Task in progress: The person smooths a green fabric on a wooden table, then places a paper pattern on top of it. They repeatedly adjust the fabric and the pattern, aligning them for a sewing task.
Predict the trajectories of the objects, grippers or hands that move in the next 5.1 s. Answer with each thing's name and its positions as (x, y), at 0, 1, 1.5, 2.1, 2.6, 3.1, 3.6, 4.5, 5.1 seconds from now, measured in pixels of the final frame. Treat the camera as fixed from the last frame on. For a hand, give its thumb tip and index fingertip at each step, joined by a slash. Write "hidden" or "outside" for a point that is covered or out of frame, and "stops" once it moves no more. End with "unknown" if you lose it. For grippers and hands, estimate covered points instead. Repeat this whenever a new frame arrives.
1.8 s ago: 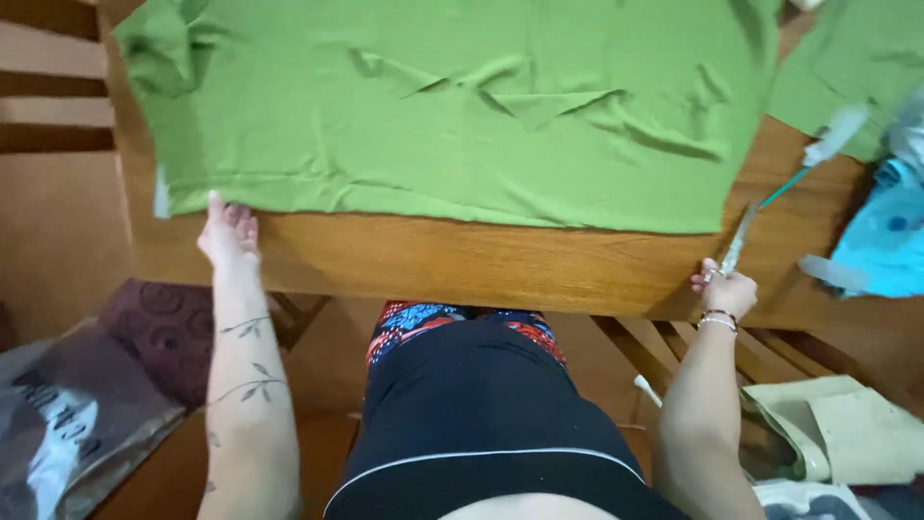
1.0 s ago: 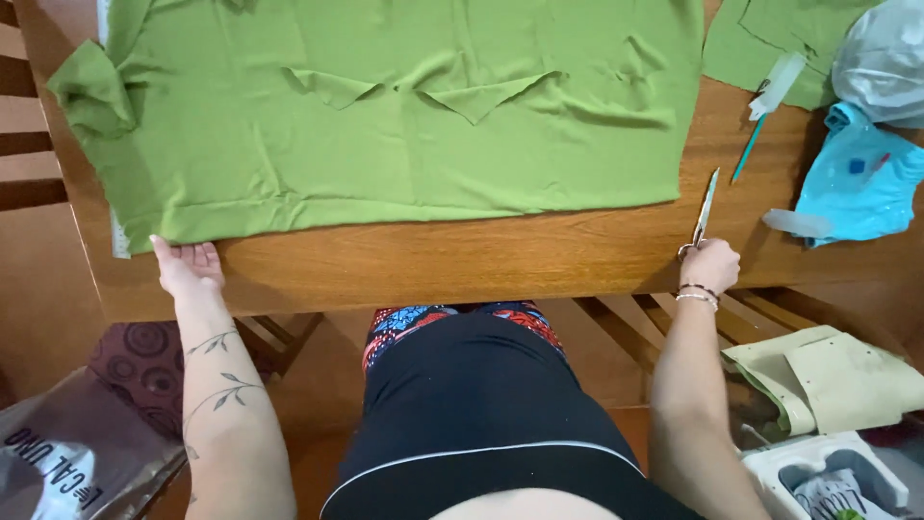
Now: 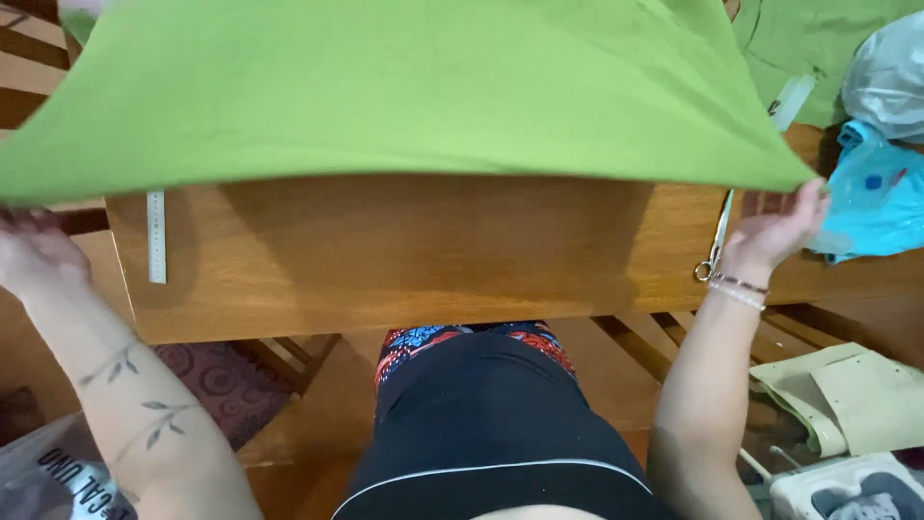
large green fabric: (419, 87) (410, 168) (415, 176) (427, 161) (437, 165) (434, 167) (433, 171) (429, 164) (423, 187)
left hand: outside (156, 313)/(155, 318) (272, 212)/(252, 202) (489, 179)/(485, 167) (497, 182)/(482, 174) (461, 205)/(454, 198) (464, 214)/(469, 207) (467, 197)/(468, 186) (276, 309)/(282, 321)
right hand: (817, 178)/(813, 174) (671, 288)/(670, 300) (679, 217)/(686, 215) (660, 191)/(665, 190) (714, 197)/(718, 197) (716, 219)/(714, 214) (719, 236)/(717, 234) (695, 178)/(707, 164) (672, 276)/(667, 287)

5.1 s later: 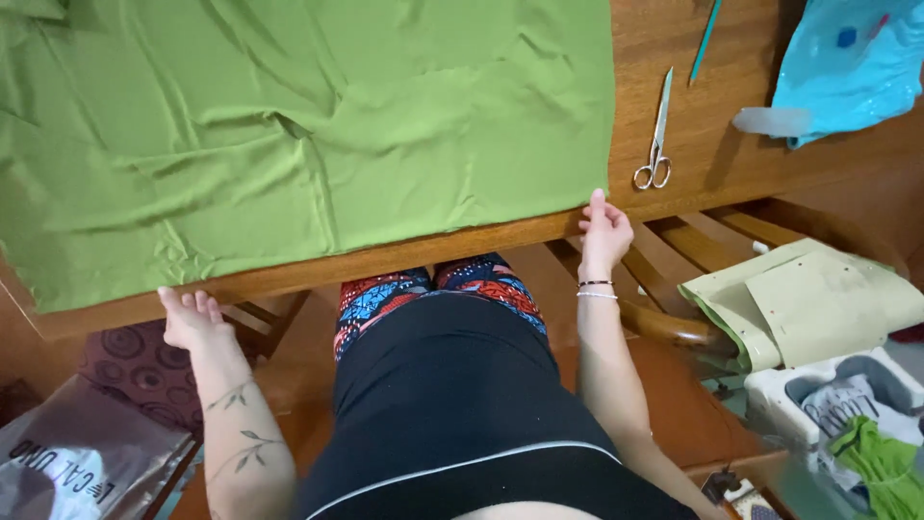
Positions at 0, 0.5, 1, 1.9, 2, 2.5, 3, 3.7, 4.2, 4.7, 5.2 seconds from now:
large green fabric: (310, 123) (292, 87) (287, 48) (319, 132) (320, 139) (320, 153) (324, 142) (330, 140) (339, 126) (322, 141) (304, 153)
left hand: (165, 286)/(180, 297) (3, 240)/(42, 224) unknown
right hand: (601, 193)/(599, 206) (644, 132)/(630, 125) (755, 82)/(734, 94) (614, 198)/(623, 202) (617, 204)/(627, 209) (606, 213)/(622, 212) (539, 75)/(561, 37) (455, 46)/outside (375, 117)/(364, 99) (454, 123)/(453, 115) (385, 132)/(377, 113)

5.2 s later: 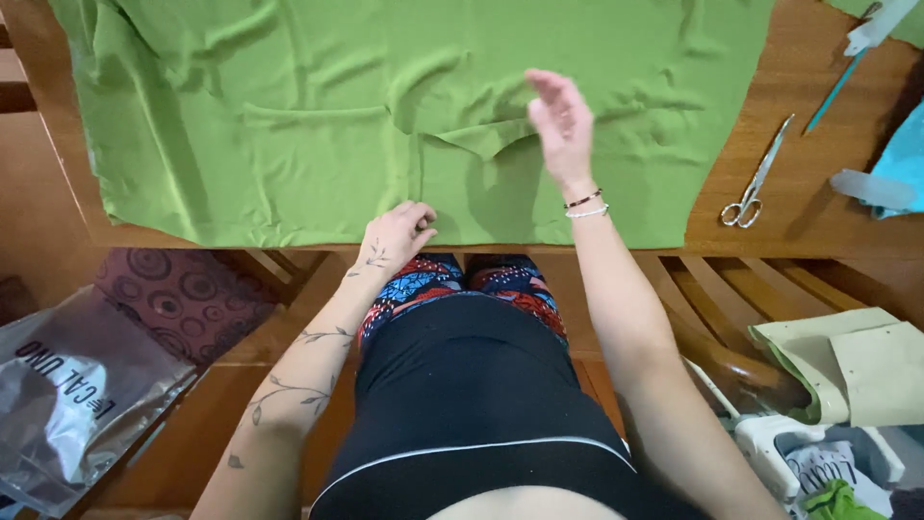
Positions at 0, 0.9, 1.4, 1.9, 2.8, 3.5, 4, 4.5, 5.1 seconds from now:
large green fabric: (404, 108) (402, 119) (402, 119) (402, 119) (433, 115) (456, 113) (450, 119) (456, 108) (436, 89)
left hand: (434, 231)/(432, 221) (492, 216)/(494, 210) (519, 143)/(519, 103) (552, 207)/(560, 161) (578, 154)/(582, 135) (599, 219)/(602, 212) (559, 210)/(568, 194) (502, 197)/(486, 149) (317, 201)/(277, 178)
right hand: (530, 105)/(529, 85) (597, 136)/(589, 133) (625, 166)/(622, 155) (658, 159)/(700, 128) (729, 131)/(729, 130) (719, 162)/(725, 157) (736, 137)/(752, 121) (624, 164)/(669, 123) (677, 156)/(726, 123)

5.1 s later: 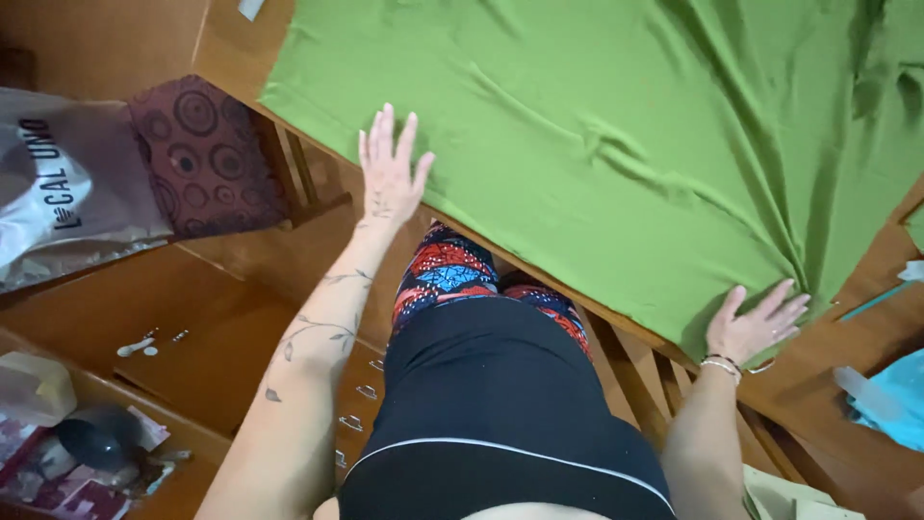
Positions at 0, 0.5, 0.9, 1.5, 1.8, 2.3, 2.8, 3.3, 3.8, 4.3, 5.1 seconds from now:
large green fabric: (592, 123) (562, 114) (548, 118) (541, 126) (551, 143) (539, 143) (545, 132) (561, 131) (554, 135) (577, 114) outside
left hand: (434, 154)/(414, 115) (401, 48)/outside (346, 34)/outside (285, 96)/(273, 87) (274, 94)/(267, 87) (277, 103)/(266, 89) (274, 95)/(266, 93) (252, 85)/(244, 80) (247, 107)/(241, 101) outside outside
right hand: (745, 286)/(793, 282) (656, 179)/(706, 171) (639, 173)/(678, 163) (528, 170)/(532, 165) (550, 226)/(554, 226) (530, 225)/(544, 223) (536, 227)/(540, 226) (522, 237)/(534, 237) (531, 235)/(540, 236) (509, 105)/(510, 101) outside

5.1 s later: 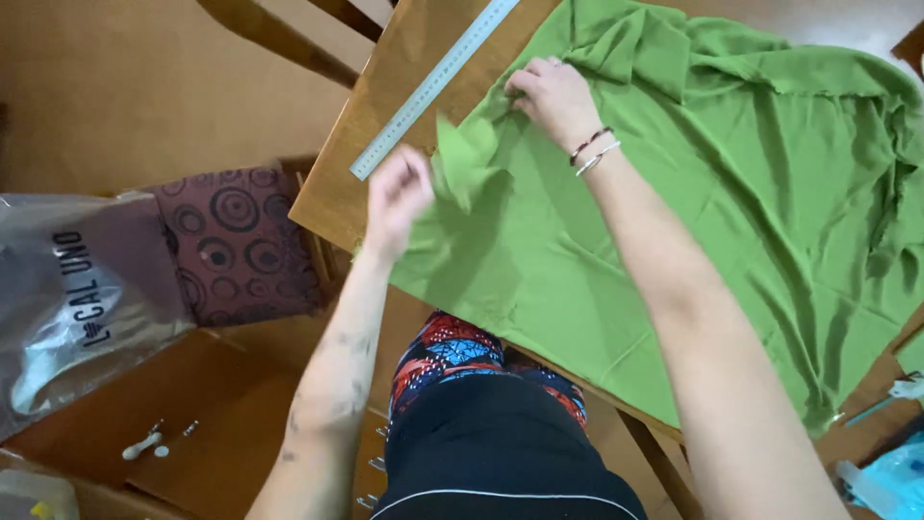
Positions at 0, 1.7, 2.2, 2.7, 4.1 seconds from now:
large green fabric: (679, 202) (638, 194) (656, 228) hidden (658, 277)
left hand: (431, 183)/(425, 190) (460, 257)/(460, 261) (500, 106)/(512, 103) unknown
right hand: (513, 107)/(513, 94) (388, 79)/(387, 147) (587, 72)/(570, 86) (513, 286)/(514, 277) (599, 291)/(605, 267)

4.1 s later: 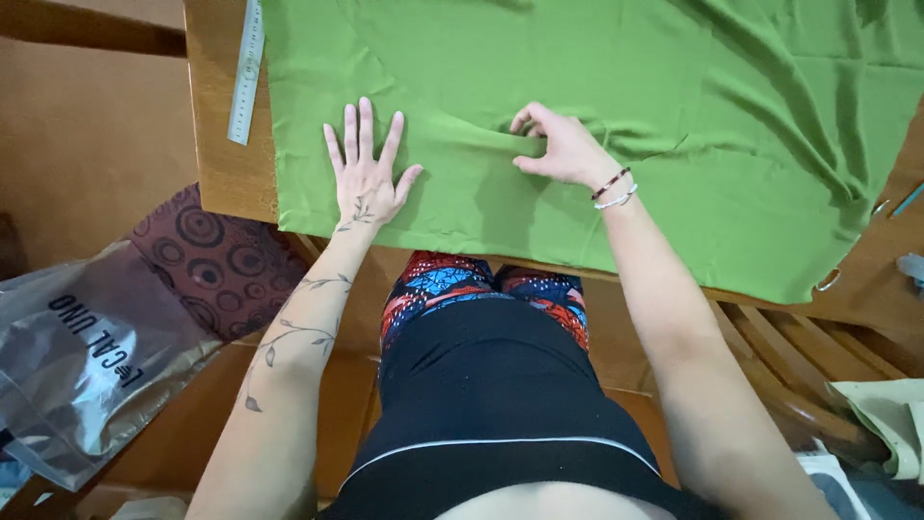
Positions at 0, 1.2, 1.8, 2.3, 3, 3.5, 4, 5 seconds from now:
beige paper pattern: hidden hidden hidden outside (840, 190) (704, 229) (754, 249) (720, 234)
left hand: (423, 165)/(402, 114) (379, 96)/(345, 44) (397, 99)/(361, 49) (599, 159)/(577, 118) (659, 162)/(649, 153) (635, 237)/(620, 227) (670, 266)/(666, 224) (636, 209)/(625, 201)
right hand: (520, 164)/(517, 134) (538, 152)/(573, 107) (751, 101)/(780, 83) outside (839, 265)/(855, 257) (763, 293)/(774, 283) (819, 298)/(835, 289) (796, 263)/(829, 258)

